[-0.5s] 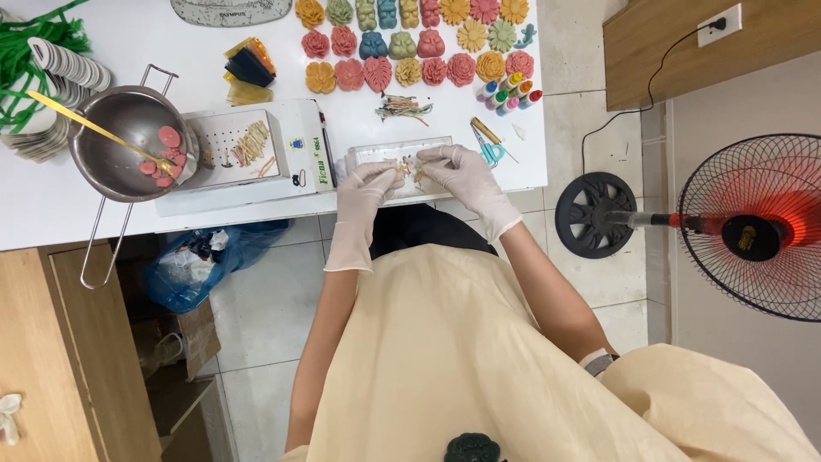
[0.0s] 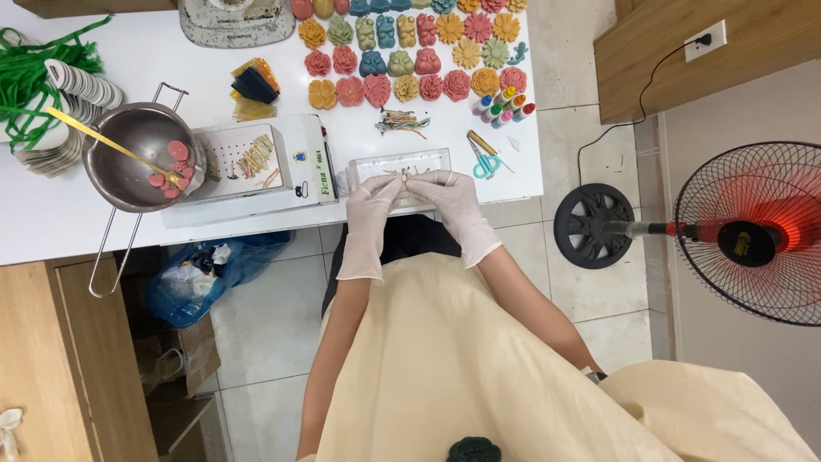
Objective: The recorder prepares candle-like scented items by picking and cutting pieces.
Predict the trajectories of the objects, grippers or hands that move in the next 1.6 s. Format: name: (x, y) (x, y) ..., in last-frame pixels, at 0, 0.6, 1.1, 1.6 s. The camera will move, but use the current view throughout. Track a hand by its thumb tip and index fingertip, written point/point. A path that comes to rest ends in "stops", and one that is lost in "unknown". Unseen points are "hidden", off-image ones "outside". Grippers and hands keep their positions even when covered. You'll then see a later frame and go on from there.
small teal-handled scissors: (484, 162) (484, 162) (480, 151) (452, 185)
left hand: (400, 182)/(400, 178) (386, 188)/(388, 182) (399, 199)/(389, 182) (399, 199)/(386, 181)
right hand: (412, 185)/(411, 180) (473, 169)/(474, 163) (479, 161)/(491, 161) (453, 194)/(446, 195)

